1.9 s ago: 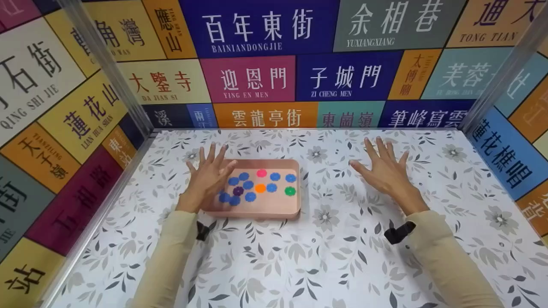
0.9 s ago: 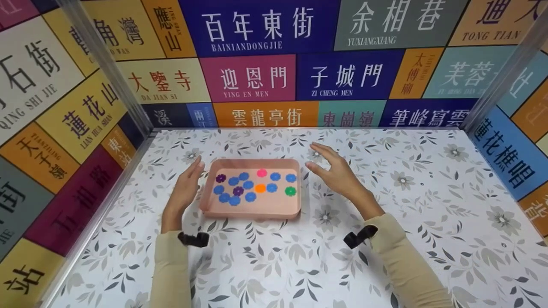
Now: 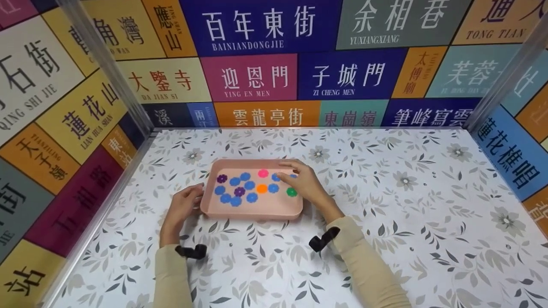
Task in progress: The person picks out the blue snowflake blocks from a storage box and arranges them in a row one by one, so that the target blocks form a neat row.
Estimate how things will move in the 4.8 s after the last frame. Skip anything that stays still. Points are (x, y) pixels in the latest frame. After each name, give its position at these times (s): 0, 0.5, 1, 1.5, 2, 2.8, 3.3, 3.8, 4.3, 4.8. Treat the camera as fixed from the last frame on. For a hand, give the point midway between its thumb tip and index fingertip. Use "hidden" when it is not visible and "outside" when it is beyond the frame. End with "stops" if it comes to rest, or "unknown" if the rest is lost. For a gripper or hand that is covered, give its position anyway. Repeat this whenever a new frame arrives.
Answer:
right hand: (282, 164) (278, 175) (278, 183) stops

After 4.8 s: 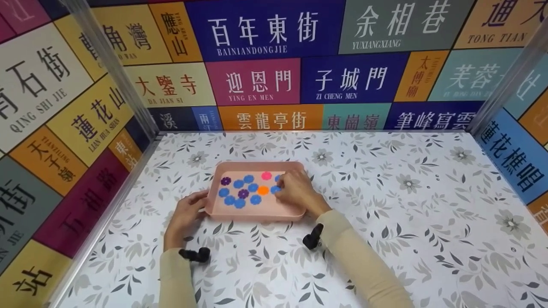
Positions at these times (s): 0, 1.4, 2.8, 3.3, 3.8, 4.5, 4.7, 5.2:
blue snowflake block: (276, 189) (304, 171) hidden hidden hidden hidden hidden hidden
right hand: (283, 187) (310, 169) (320, 169) (303, 168) (294, 170) (297, 175) stops

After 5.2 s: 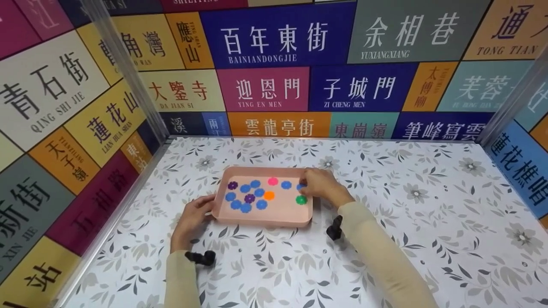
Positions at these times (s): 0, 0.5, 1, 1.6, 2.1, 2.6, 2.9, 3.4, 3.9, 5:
blue snowflake block: (301, 187) (300, 188) (300, 187) (304, 174) (319, 173) (331, 174) (339, 177) (342, 185) (342, 186) hidden
right hand: (306, 184) (305, 187) (304, 185) (309, 171) (323, 170) (335, 171) (343, 174) (346, 181) (346, 182) (324, 163)

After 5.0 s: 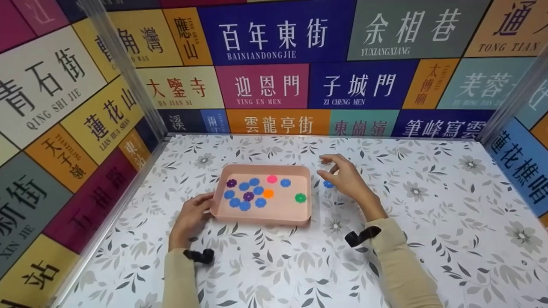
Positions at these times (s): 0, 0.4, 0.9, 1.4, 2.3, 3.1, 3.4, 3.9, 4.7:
blue snowflake block: (285, 182) (285, 182) (285, 182) (285, 183) (285, 182) (286, 184) (286, 185) (286, 186) (303, 177)
right hand: (323, 161) (302, 166) (290, 174) (288, 176) (289, 179) (291, 182) (291, 182) (290, 183) (307, 175)

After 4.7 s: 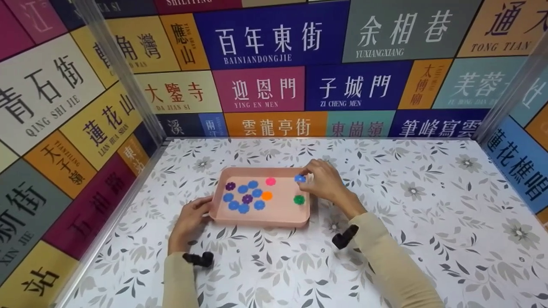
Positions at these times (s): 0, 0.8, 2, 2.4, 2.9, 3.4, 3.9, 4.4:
blue snowflake block: (301, 179) (337, 175) (351, 186) stops
right hand: (304, 176) (341, 172) (356, 183) (355, 182) (352, 178) (328, 172) (303, 183) (278, 193)

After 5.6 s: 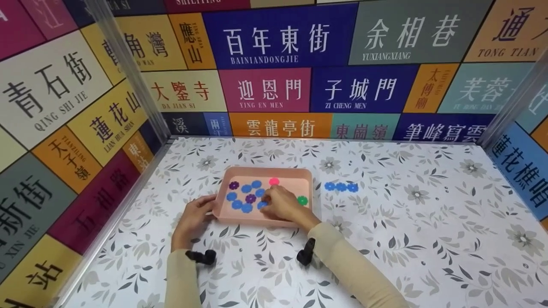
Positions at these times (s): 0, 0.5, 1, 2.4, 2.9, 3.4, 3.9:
blue snowflake block: (262, 205) (261, 206) (262, 205) (314, 177) (351, 175) (371, 180) (371, 181)
right hand: (267, 201) (268, 202) (268, 202) (318, 174) (356, 172) (375, 175) (380, 176)

